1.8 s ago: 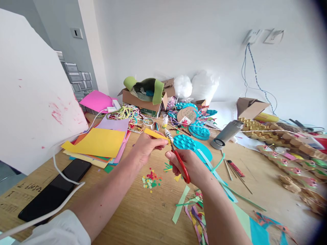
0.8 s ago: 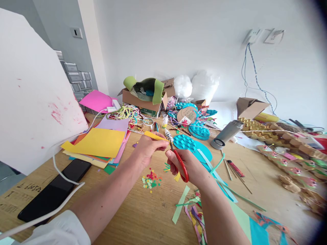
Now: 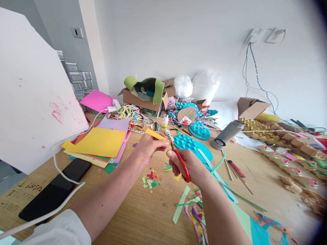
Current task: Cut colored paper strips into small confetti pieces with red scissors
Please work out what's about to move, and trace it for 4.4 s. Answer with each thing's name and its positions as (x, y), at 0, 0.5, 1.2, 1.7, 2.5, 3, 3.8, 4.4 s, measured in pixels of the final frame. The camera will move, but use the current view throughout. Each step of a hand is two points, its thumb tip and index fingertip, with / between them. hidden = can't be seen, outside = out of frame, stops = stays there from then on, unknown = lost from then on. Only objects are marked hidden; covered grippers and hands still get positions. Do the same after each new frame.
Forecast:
yellow paper strip: (156, 135) (159, 134) (161, 133) (161, 133) (165, 132) (164, 133) (170, 132) (170, 132)
left hand: (171, 143)/(166, 139) (173, 145)/(171, 146) stops

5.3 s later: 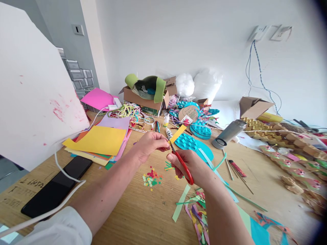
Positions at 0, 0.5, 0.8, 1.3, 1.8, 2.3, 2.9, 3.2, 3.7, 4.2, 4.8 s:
yellow paper strip: (178, 134) (182, 134) (184, 137) (186, 141) (187, 146) (188, 147) (174, 146) hidden hidden hidden hidden

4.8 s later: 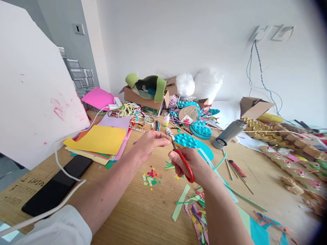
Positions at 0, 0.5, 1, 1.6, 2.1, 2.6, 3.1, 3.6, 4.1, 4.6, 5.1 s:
yellow paper strip: hidden (174, 141) (172, 143) (173, 143) (173, 143) (173, 144) (172, 147) stops
left hand: (172, 143)/(170, 141) (165, 134)/(162, 131) (172, 138)/(170, 139) (173, 140)/(172, 141) (172, 140)/(172, 141) (172, 141)/(171, 143) stops
right hand: (164, 154)/(175, 168) (169, 146)/(174, 162) (164, 151)/(172, 164) (165, 152)/(172, 163) (165, 152)/(172, 165) (165, 153)/(174, 165) (166, 155)/(175, 167) stops

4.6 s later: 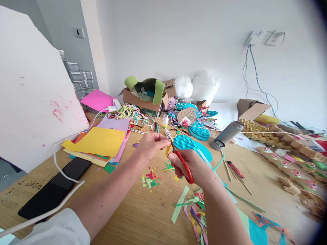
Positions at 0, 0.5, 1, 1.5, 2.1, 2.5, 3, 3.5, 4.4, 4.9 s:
red-handled scissors: (181, 161) (182, 161) (182, 161) (182, 161) (182, 160) (182, 161) (182, 163) (182, 164) (191, 151) (209, 146)
yellow paper strip: (168, 150) (168, 149) (167, 150) (167, 150) (169, 153) (170, 152) (169, 150) (169, 151) (174, 149) (182, 148)
left hand: (171, 143)/(169, 145) (171, 143)/(169, 145) (172, 143)/(169, 146) (172, 143)/(170, 146) (172, 145)/(171, 145) (172, 145)/(170, 147) (170, 147)/(168, 148) (169, 148)/(168, 149) (176, 151)/(174, 152) (155, 162)/(157, 164)
right hand: (164, 157)/(174, 168) (164, 156)/(174, 168) (165, 155)/(174, 168) (165, 155)/(174, 167) (165, 154)/(174, 168) (165, 157)/(174, 171) (166, 160)/(174, 172) (164, 162)/(177, 172) (172, 149)/(178, 148) (191, 142)/(193, 140)

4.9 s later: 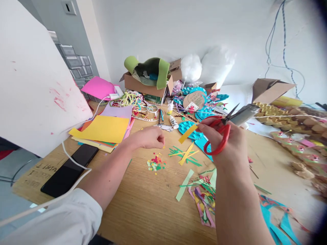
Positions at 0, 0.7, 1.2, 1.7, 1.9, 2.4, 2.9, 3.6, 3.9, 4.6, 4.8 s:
red-handled scissors: (219, 129) (228, 128) (242, 129) (278, 133) (303, 135) outside outside outside outside outside outside
yellow paper strip: (189, 133) (193, 131) (199, 131) (218, 131) (227, 133) (243, 141) (240, 144) (260, 145) (257, 146) (242, 138) (244, 139)
pale green paper strip: (184, 185) (184, 185) (184, 185) (184, 185) (183, 189) (177, 160) (183, 163) (188, 177) stops
left hand: (159, 147)/(162, 149) (151, 153)/(155, 156) (162, 156)/(163, 156) (178, 163)/(177, 164) (193, 181)/(199, 182) (154, 156)/(164, 146) (164, 166)/(174, 159) (170, 179)/(175, 170) (157, 161)/(161, 155) (174, 172)/(176, 170) (177, 173)/(176, 170)
right hand: (199, 126)/(201, 124) (205, 124)/(207, 123) (214, 123)/(218, 124) (240, 123)/(243, 121) (254, 125)/(259, 123) (279, 131)/(291, 129) (275, 133)/(286, 134) (305, 140)/(325, 143) (298, 138)/(317, 141) (274, 131)/(287, 135) (277, 133)/(294, 140)

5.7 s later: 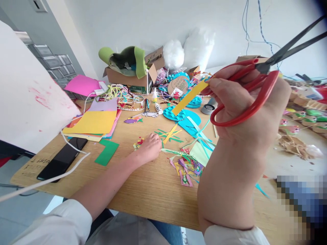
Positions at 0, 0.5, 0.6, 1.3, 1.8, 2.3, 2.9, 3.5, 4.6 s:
red-handled scissors: (254, 82) (254, 81) (251, 82) (247, 82) (167, 113) (169, 106) (160, 116) (168, 105) hidden
yellow paper strip: (190, 97) (190, 97) (189, 98) (188, 98) (151, 128) (149, 114) (149, 121) (145, 102) (133, 100)
pale green paper strip: (173, 152) (165, 148) (164, 141) (166, 127) (164, 126) stops
left hand: (159, 148)/(159, 150) (150, 145)/(150, 148) (151, 139)/(151, 141) (160, 130)/(160, 128) (147, 119)/(151, 124) (146, 117)/(147, 115) (147, 123)/(148, 121) (143, 97)/(147, 101) (141, 100)/(139, 103)
right hand: (215, 88)/(214, 87) (214, 85)/(215, 86) (213, 85)/(213, 86) (209, 85)/(212, 83) (155, 118)/(157, 118) (155, 108)/(157, 111) (150, 122)/(151, 119) (153, 107)/(157, 105) unknown

